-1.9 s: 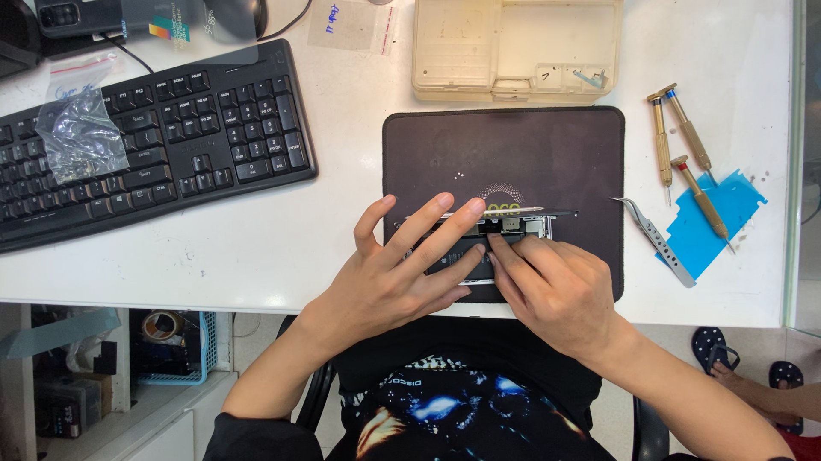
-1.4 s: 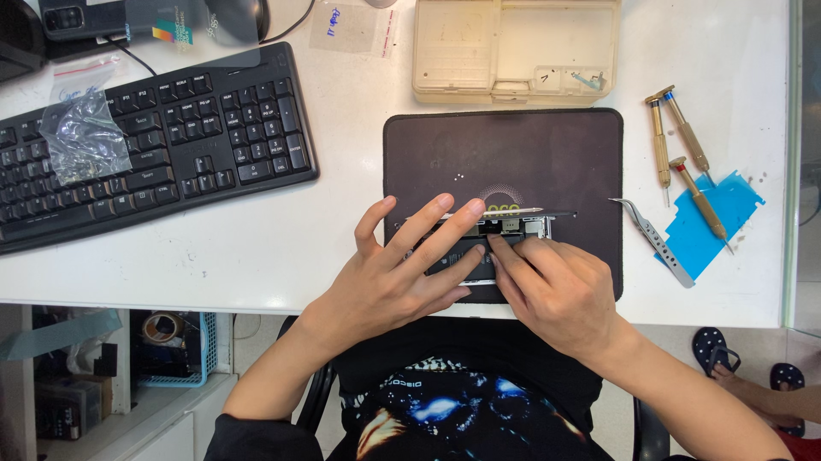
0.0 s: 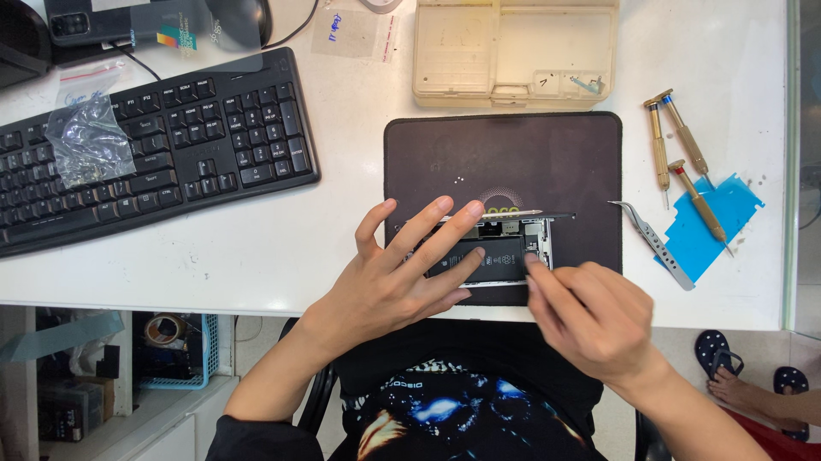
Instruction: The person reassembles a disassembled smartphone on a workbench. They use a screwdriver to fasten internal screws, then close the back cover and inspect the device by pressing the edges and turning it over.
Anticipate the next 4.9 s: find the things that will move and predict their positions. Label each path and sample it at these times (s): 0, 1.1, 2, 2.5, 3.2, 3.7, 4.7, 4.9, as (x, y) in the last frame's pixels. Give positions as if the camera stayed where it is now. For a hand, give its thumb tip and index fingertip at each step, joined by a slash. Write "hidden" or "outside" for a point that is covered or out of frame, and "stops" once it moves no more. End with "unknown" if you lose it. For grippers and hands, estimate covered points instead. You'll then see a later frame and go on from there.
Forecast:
brass screwdriver with black band: (659, 155) (662, 129) (527, 121) (519, 132) (619, 100) (557, 267) (530, 277) (530, 276)
left hand: (468, 300)/(478, 263) (469, 292)/(468, 232) (447, 283)/(466, 282) (449, 287)/(468, 280) (470, 309)/(472, 266) (470, 297)/(450, 272) (467, 289)/(439, 285) (464, 288)/(439, 284)
right hand: (536, 279)/(532, 262) (644, 151)/(667, 136) (512, 144)/(529, 93) (506, 156)/(519, 115) (599, 123)/(663, 48) (531, 261)/(604, 211) (502, 271)/(571, 223) (502, 272)/(570, 224)

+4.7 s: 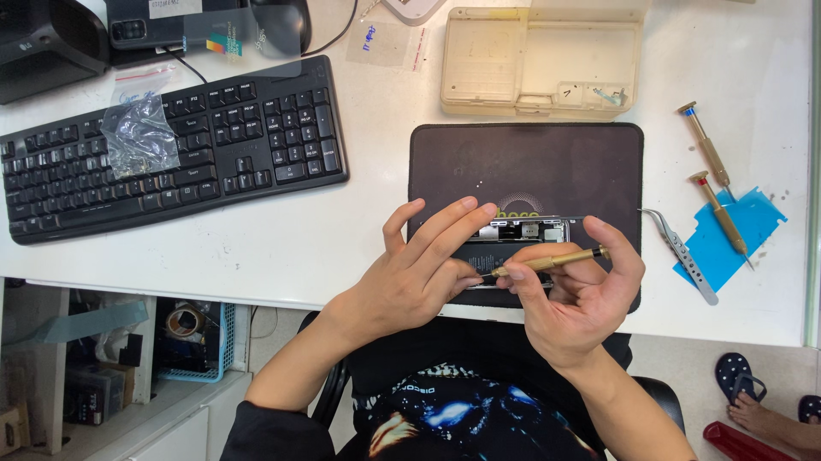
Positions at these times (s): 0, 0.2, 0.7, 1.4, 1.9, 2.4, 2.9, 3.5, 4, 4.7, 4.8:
brass screwdriver with black band: (544, 264) (544, 264) (541, 262) (538, 261) (555, 265) (692, 199) (668, 198) stops
brass screwdriver with red band: (722, 218) (722, 218) (722, 218) (722, 218) (722, 218) (715, 207) (708, 197) (549, 253) (534, 249) stops
right hand: (516, 265)/(586, 218) (517, 265)/(586, 220) (515, 264)/(584, 218) (513, 264)/(580, 219) (531, 267)/(611, 222) (680, 210)/(707, 171) (714, 204)/(726, 202) (525, 264)/(624, 185) (510, 261)/(578, 194) (508, 264)/(571, 199) (508, 264)/(572, 198)

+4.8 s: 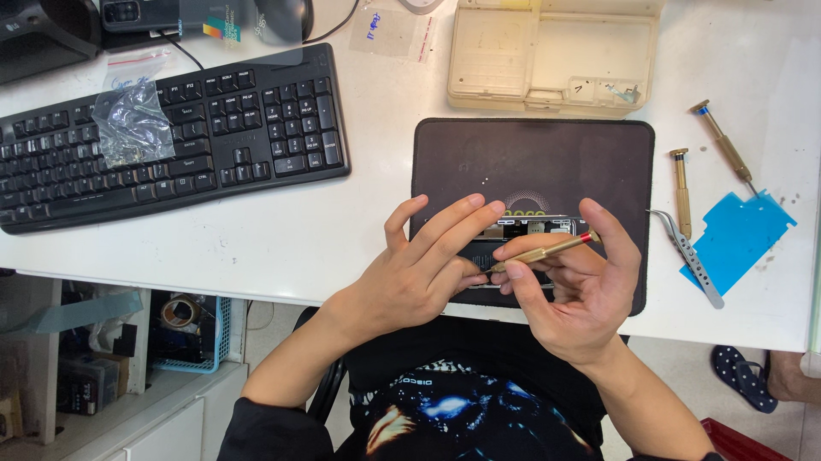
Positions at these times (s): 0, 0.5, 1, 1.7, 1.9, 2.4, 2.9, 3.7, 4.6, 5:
brass screwdriver with red band: (541, 254) (543, 251) (543, 251) (540, 253) (542, 253) (541, 254) (542, 256) (539, 256) (560, 253) (554, 248)
left hand: (485, 282)/(458, 273) (486, 282)/(458, 270) (483, 278)/(457, 272) (485, 280)/(458, 272) (483, 280)/(457, 273) (484, 280)/(460, 269) (484, 281)/(457, 272) (486, 283)/(457, 272) (497, 309)/(496, 230) (496, 310)/(494, 230)
right hand: (515, 265)/(586, 200) (516, 264)/(592, 198) (517, 264)/(593, 201) (515, 264)/(587, 202) (515, 265)/(590, 202) (515, 265)/(591, 202) (516, 265)/(593, 205) (516, 265)/(589, 205) (543, 252)/(589, 238) (538, 247)/(581, 232)

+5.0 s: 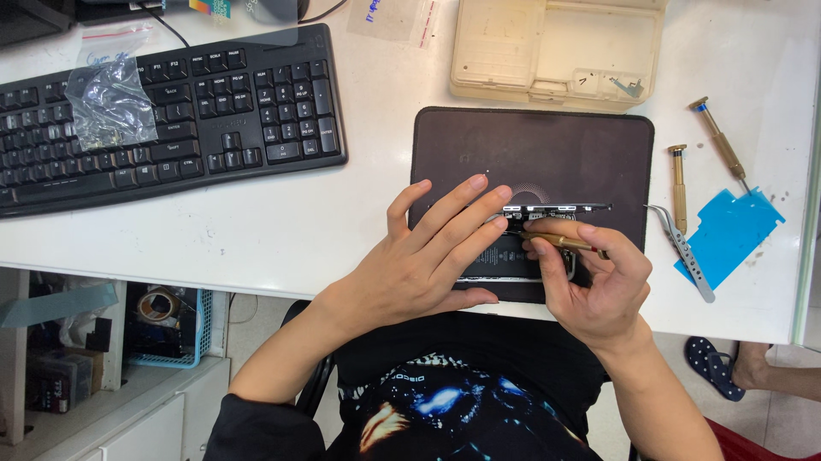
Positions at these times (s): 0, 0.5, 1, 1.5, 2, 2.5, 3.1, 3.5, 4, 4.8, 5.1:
brass screwdriver with red band: (558, 241) (554, 239) (547, 239) (536, 243) (527, 237) (527, 234) (528, 236) (534, 239) (544, 259) (793, 229) (630, 96)
left hand: (497, 302)/(500, 221) (498, 304)/(501, 221) (498, 305)/(501, 221) (496, 300)/(498, 220) (495, 304)/(496, 221) (494, 303)/(495, 221) (493, 303)/(495, 221) (492, 302)/(496, 222) (495, 300)/(497, 220) (490, 290)/(498, 224) (491, 286)/(499, 233)
right hand: (540, 239)/(587, 224) (536, 239)/(580, 224) (533, 242)/(572, 222) (517, 251)/(520, 225) (513, 239)/(521, 211) (515, 228)/(525, 208) (512, 229)/(526, 208) (520, 232)/(549, 216) (538, 258)/(540, 238) outside/(773, 177) (721, 41)/(634, 88)

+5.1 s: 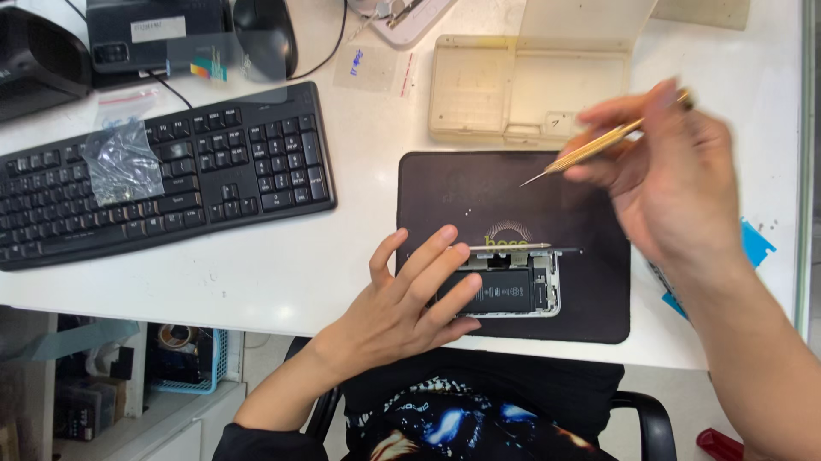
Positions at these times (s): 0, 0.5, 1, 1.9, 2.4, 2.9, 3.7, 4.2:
brass screwdriver with red band: (598, 145) (531, 164) (523, 167) (550, 163) stops
right hand: (677, 96)/(602, 136) (526, 175)/(539, 108) (512, 180)/(518, 115) (527, 176)/(557, 100) (531, 173)/(560, 95) (538, 174)/(561, 97) (534, 173)/(556, 104) (535, 173)/(558, 103)

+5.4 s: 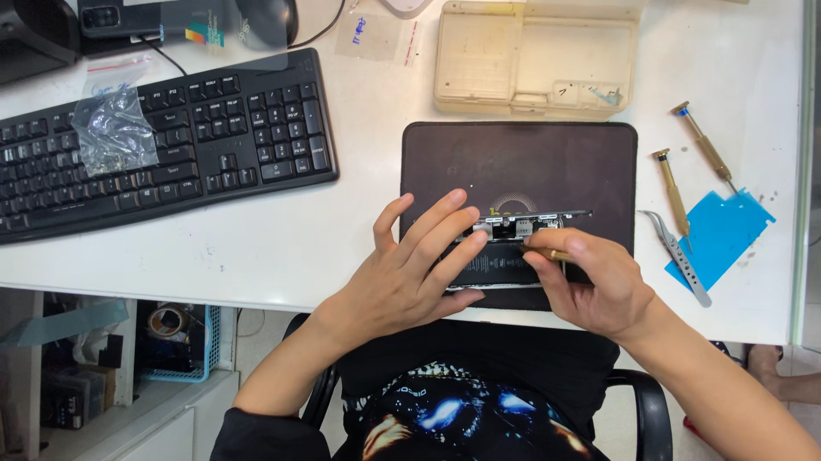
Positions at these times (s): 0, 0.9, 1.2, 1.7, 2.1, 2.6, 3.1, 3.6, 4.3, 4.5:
opened smartphone: (495, 252) (485, 255) (484, 253) (482, 256) (480, 256) (479, 255) (479, 255) (485, 253) (503, 249) (502, 250)
brass screwdriver with red band: (557, 254) (538, 241) (521, 245) (522, 245) (523, 242) (525, 247) (524, 247) (709, 152) (530, 141) (527, 144)
right hand: (531, 255)/(563, 228) (522, 242)/(553, 216) (515, 251)/(534, 233) (504, 247)/(528, 221) (508, 239)/(528, 211) (498, 243)/(524, 221) (505, 242)/(525, 228) (732, 153)/(736, 141) (533, 141)/(534, 103) (530, 142)/(530, 105)

